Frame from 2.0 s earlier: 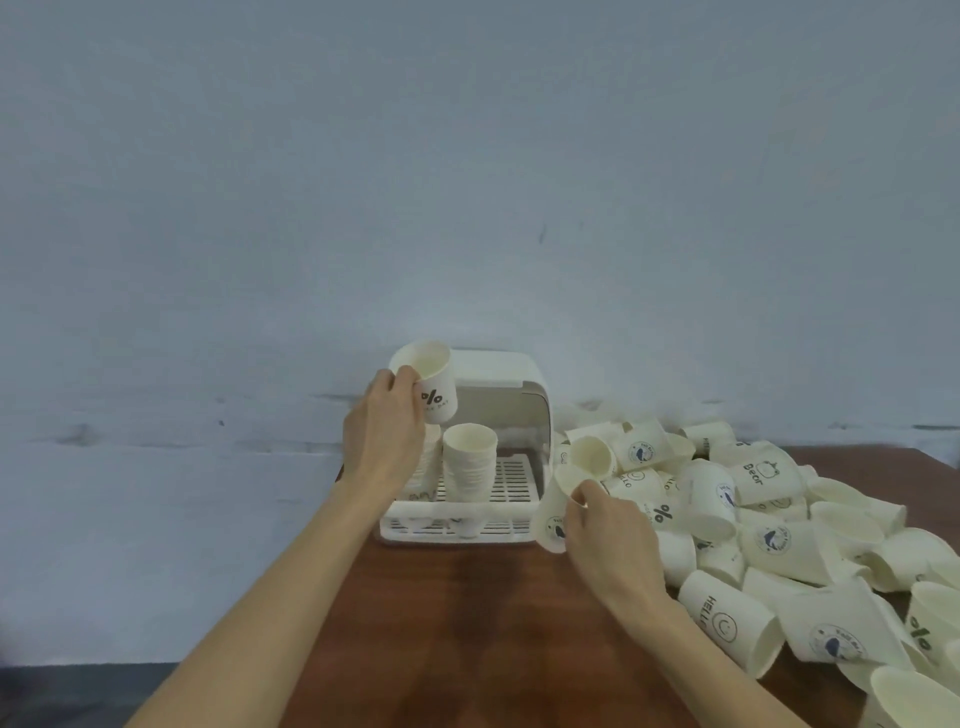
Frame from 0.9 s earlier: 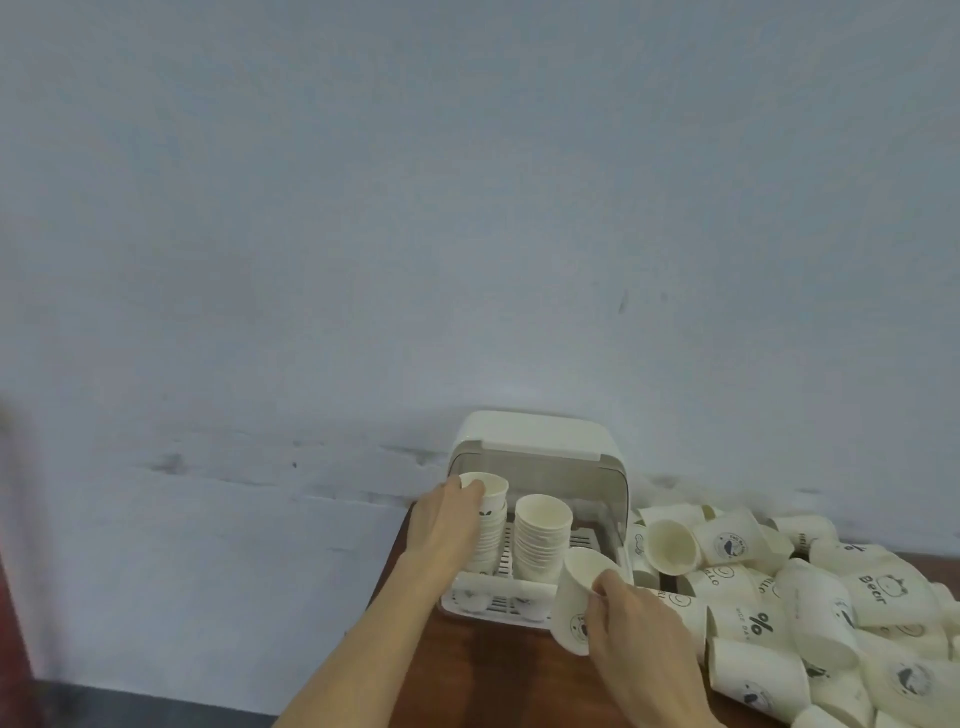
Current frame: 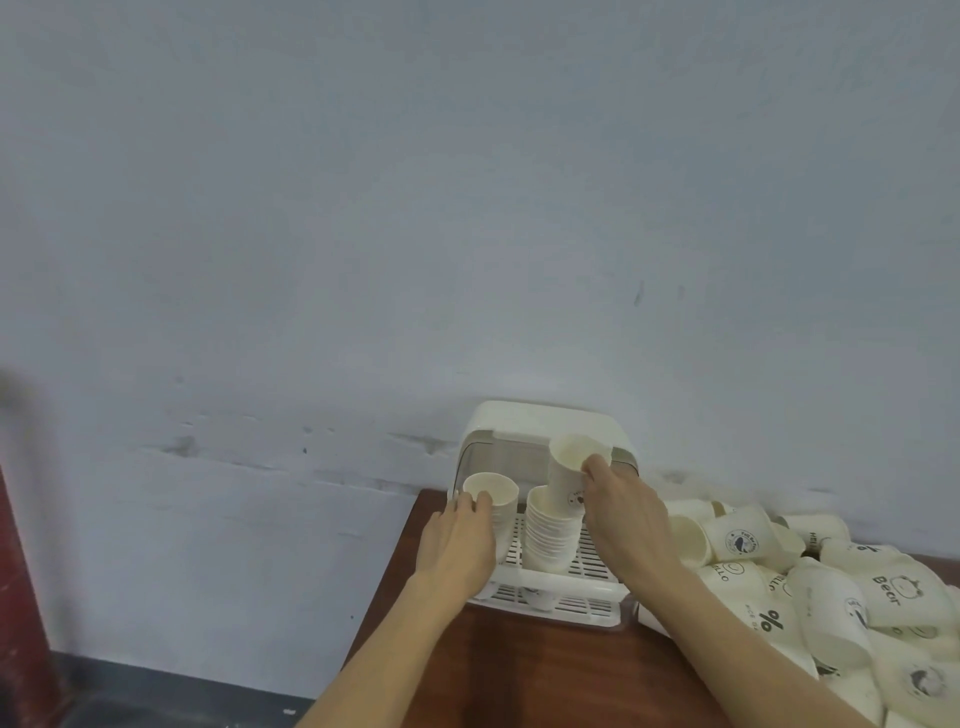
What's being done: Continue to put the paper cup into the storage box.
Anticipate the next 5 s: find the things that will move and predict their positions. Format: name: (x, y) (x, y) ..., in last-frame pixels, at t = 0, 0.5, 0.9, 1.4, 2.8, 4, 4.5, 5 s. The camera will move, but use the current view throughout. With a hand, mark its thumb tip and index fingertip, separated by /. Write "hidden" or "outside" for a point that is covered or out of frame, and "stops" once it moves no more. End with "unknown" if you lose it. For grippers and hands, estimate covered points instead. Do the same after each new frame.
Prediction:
paper cup with blue logo: (571, 473) (553, 505) stops
paper cup with smiley print: outside outside outside outside outside outside outside (556, 646)
paper cup with blue logo: outside outside outside outside outside outside (778, 634) (597, 490)
left hand: (481, 525)/(482, 493) (476, 537)/(480, 482) (521, 557)/(528, 492) (650, 642)/(656, 591) outside outside (718, 713)/(708, 710) (539, 625)/(536, 623)
right hand: (599, 492)/(594, 486) (587, 527)/(571, 526) (603, 566)/(588, 515) (742, 647)/(728, 612) outside outside (815, 646)/(805, 642) (628, 501)/(617, 496)

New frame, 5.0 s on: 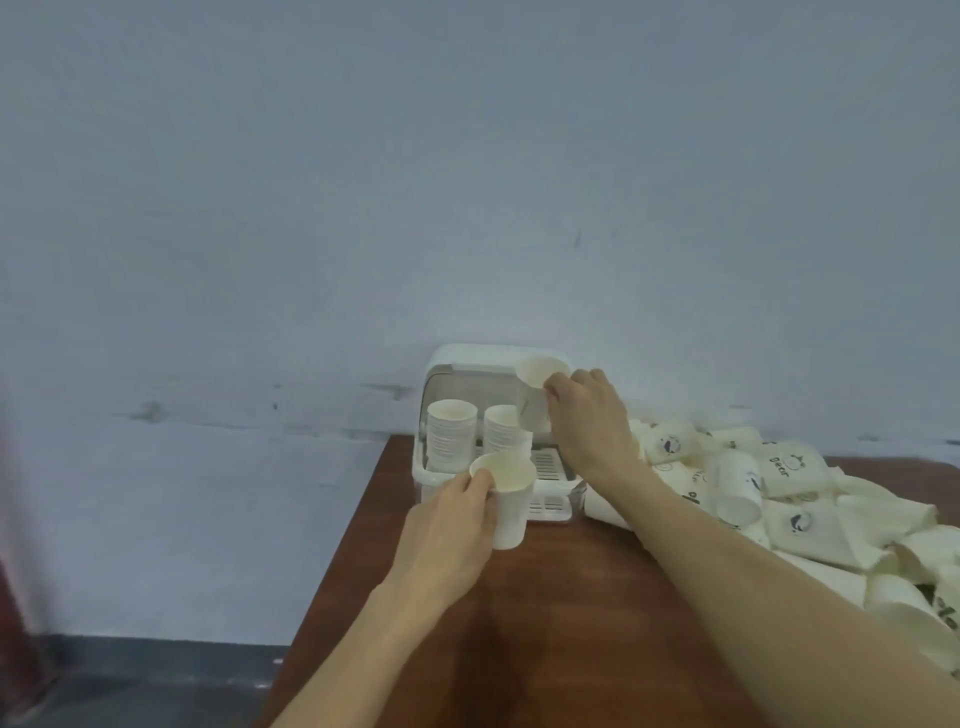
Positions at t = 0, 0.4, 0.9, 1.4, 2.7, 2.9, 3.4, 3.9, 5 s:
paper cup with smiley print: (506, 497) (469, 476) (467, 386) (461, 365) hidden hidden hidden hidden hidden
paper cup with blue logo: (540, 393) (515, 389) (512, 405) (510, 416) hidden hidden hidden hidden hidden
stack of paper cups: (450, 441) (450, 441) (450, 441) (450, 441) (459, 425) (463, 410) stops
stack of paper cups: (506, 438) (506, 438) (506, 438) (506, 438) (506, 426) (508, 413) (503, 411) (503, 413) (501, 419)
left hand: (492, 488)/(491, 490) (456, 466)/(456, 466) (454, 387)/(454, 388) (445, 367)/(448, 360) (488, 433)/(437, 413) (492, 415)/(445, 402) (479, 424)/(442, 413) (479, 428)/(439, 414) (586, 535)/(584, 507)
right hand: (565, 396)/(556, 394) (548, 387)/(534, 385) (549, 413)/(540, 422) (538, 442)/(525, 426) (489, 449)/(504, 438) (484, 429)/(505, 425) (483, 425)/(514, 404) (490, 439)/(519, 413) (645, 546)/(643, 523)

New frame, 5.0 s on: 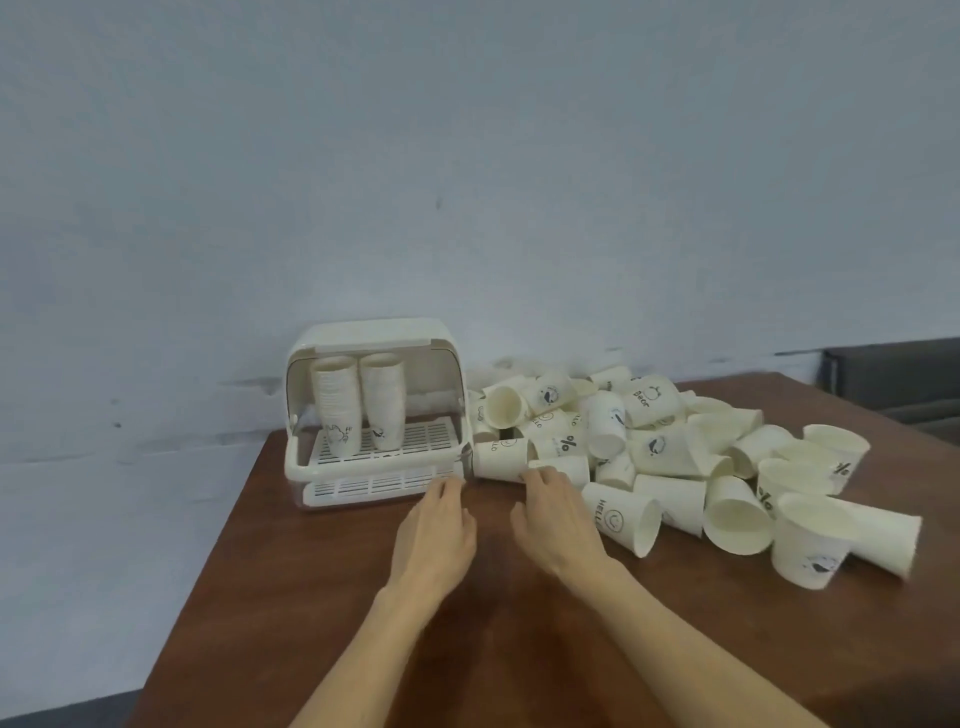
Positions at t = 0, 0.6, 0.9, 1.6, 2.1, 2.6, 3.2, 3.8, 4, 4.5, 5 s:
paper cup with HELLO smiley: (621, 518) (613, 516) (614, 517) (636, 495) (575, 464) (445, 444) (345, 439) (315, 424) (323, 437) (324, 454) (322, 453)
paper cup with blue logo: (811, 540) (811, 540) (811, 540) (804, 533) (730, 435) (549, 419) (420, 423) (390, 401) (387, 416) (384, 443) (382, 451)
left hand: (465, 500)/(463, 472) (598, 518)/(608, 489) (620, 539)/(657, 509) (641, 508)/(639, 499) (574, 460)/(566, 463) (436, 444)/(431, 450) (335, 452)/(333, 445) (308, 445)/(304, 435) (312, 454)/(312, 442) (313, 474)/(316, 465) (316, 448)/(312, 440)
right hand: (521, 497)/(520, 476) (654, 499)/(653, 465) (758, 530)/(746, 508) (819, 533)/(816, 537) (744, 443)/(740, 439) (564, 426)/(557, 423) (446, 466)/(436, 443) (404, 401)/(401, 397) (402, 413)/(398, 408) (406, 436)/(395, 433) (410, 452)/(396, 451)

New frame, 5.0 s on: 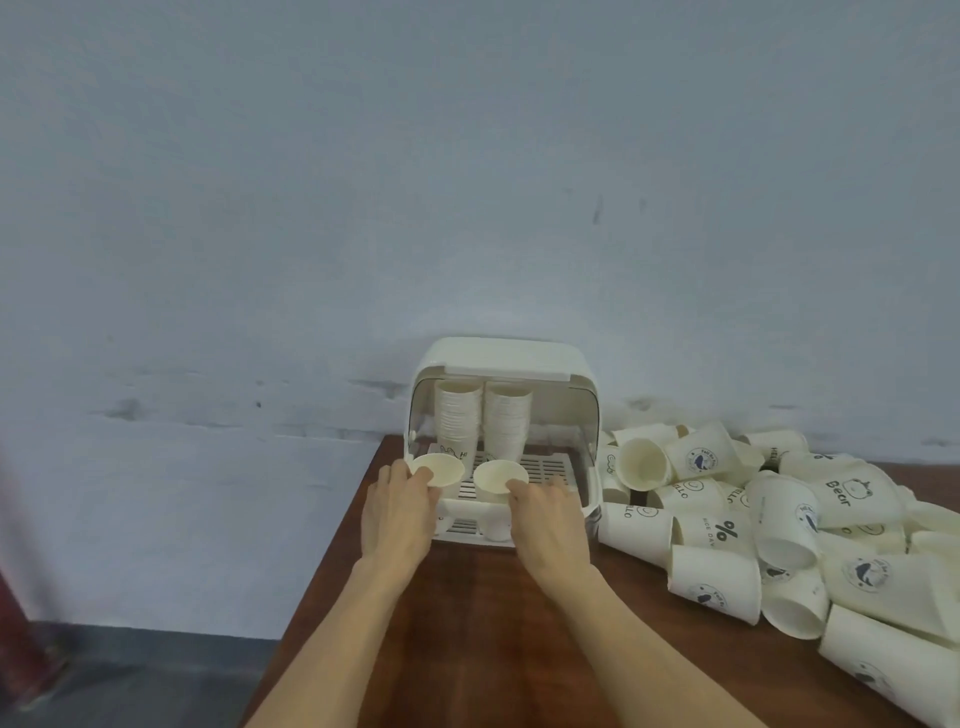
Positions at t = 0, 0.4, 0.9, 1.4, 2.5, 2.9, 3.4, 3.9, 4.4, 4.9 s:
paper cup with HELLO smiley: (636, 531) (636, 531) (636, 531) (636, 531) (644, 528) (648, 536) (644, 503) (589, 476) (489, 410) (437, 457)
paper cup with blue logo: (715, 582) (715, 582) (715, 582) (715, 582) (720, 580) (736, 586) (711, 573) (653, 567) (634, 517) (607, 483)
left hand: (433, 479)/(428, 467) (433, 479)/(425, 470) (434, 505)/(425, 467) (627, 548)/(630, 512) (655, 562)/(681, 516) (634, 553)/(656, 519) (643, 505)/(638, 484) (587, 466)/(578, 468) (479, 406)/(474, 408) (422, 470)/(425, 448)
right hand: (531, 505)/(515, 499) (533, 502)/(517, 494) (578, 521)/(567, 485) (721, 549)/(710, 529) (756, 617)/(754, 596) (766, 611)/(768, 589) (743, 588)/(745, 558) (689, 575)/(679, 558) (654, 532)/(652, 538) (620, 536)/(620, 530)

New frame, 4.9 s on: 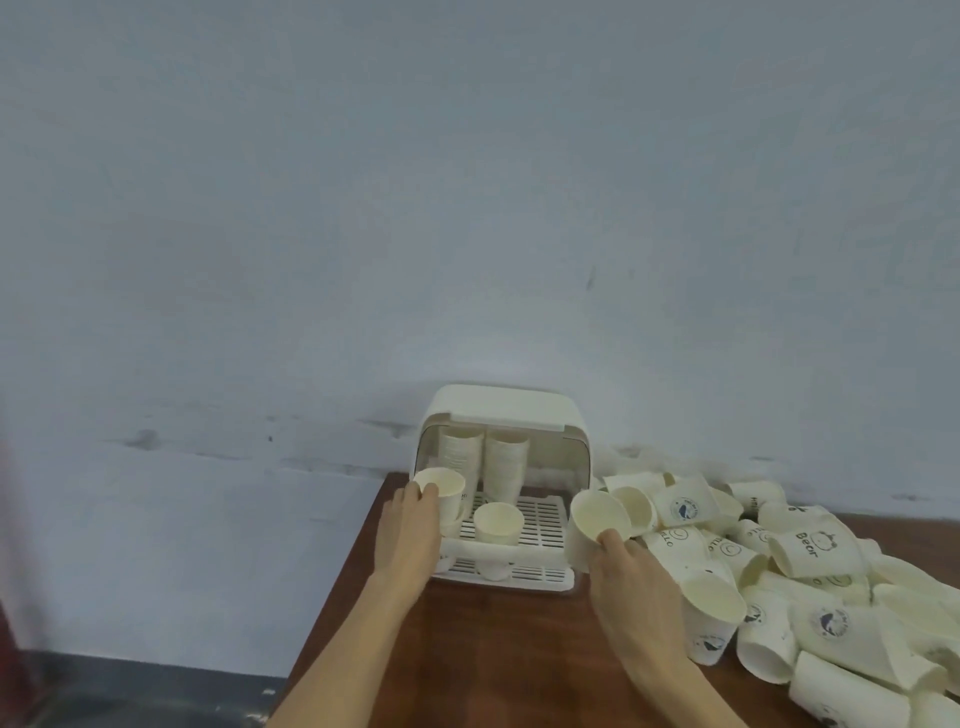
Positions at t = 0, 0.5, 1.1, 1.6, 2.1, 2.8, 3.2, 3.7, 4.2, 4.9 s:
paper cup with blue logo: (595, 528) (535, 486) (495, 503) (495, 517) (498, 522) (498, 522) (498, 522) (498, 522) (498, 522) hidden
paper cup with blue logo: (711, 617) (711, 617) (711, 617) (711, 617) (711, 617) (711, 617) (715, 612) (718, 603) (687, 591) (530, 517)
paper cup with blue logo: (847, 635) (847, 635) (847, 635) (847, 635) (847, 635) (847, 635) (847, 635) (842, 628) (840, 591) (632, 542)
left hand: (427, 510)/(430, 489) (420, 548)/(429, 516) (426, 548)/(428, 500) (438, 538)/(437, 499) (484, 570)/(483, 533) (667, 618)/(662, 571) (718, 624)/(718, 617) (717, 597)/(715, 599) (685, 593)/(686, 602) (528, 519)/(525, 525)
right hand: (607, 579)/(607, 574) (553, 516)/(551, 517) (521, 539)/(509, 522) (510, 544)/(506, 528) (561, 592)/(549, 557) (756, 640)/(745, 584) (878, 684)/(876, 624) (878, 654)/(886, 644) (866, 625)/(851, 627) (650, 548)/(642, 547)

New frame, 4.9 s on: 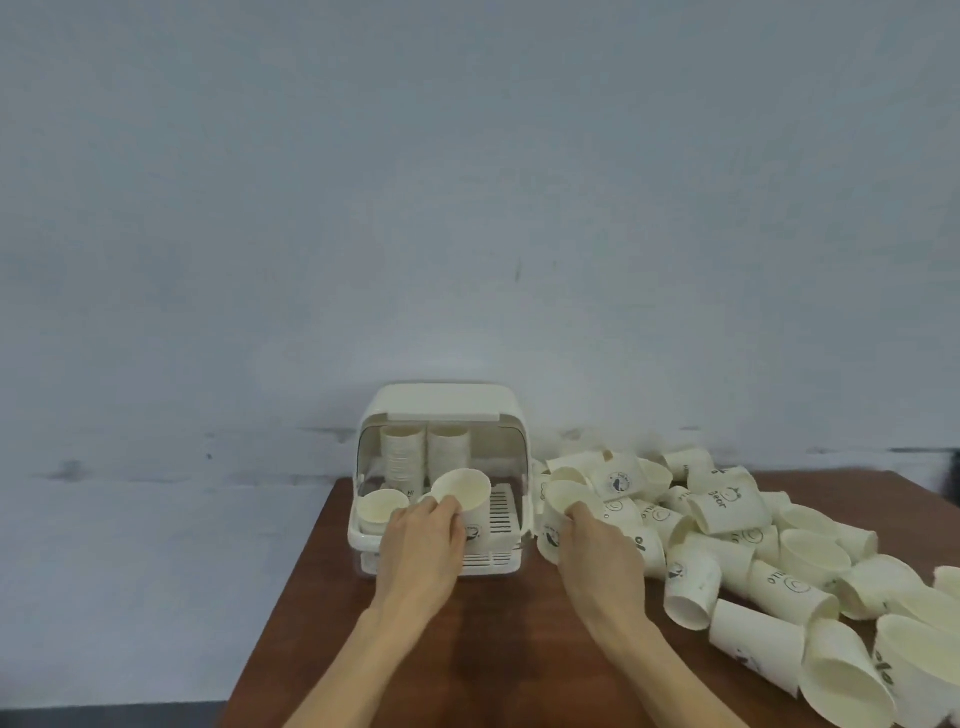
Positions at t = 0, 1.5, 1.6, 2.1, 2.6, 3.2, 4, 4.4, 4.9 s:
paper cup with blue logo: (463, 506) (383, 511) stops
paper cup with blue logo: (564, 518) (441, 490) (441, 499) (441, 508) stops
white paper cup: (569, 490) (569, 490) (569, 490) (569, 490) (569, 490) (569, 490) (570, 485) (572, 481) (565, 470)
left hand: (459, 508)/(458, 513) (369, 532)/(371, 503) (374, 533)/(374, 501) (395, 533)/(391, 501) (416, 532)/(415, 487) (510, 541)/(512, 507) (585, 490)/(572, 484) (577, 490)/(586, 485) (560, 510)/(566, 509)
right hand: (576, 521)/(570, 521) (458, 501)/(449, 494) (457, 509)/(447, 501) (450, 542)/(445, 507) (522, 585)/(517, 535) (614, 553)/(608, 519) (647, 503)/(643, 483) (661, 509)/(655, 489) (647, 487)/(643, 488)

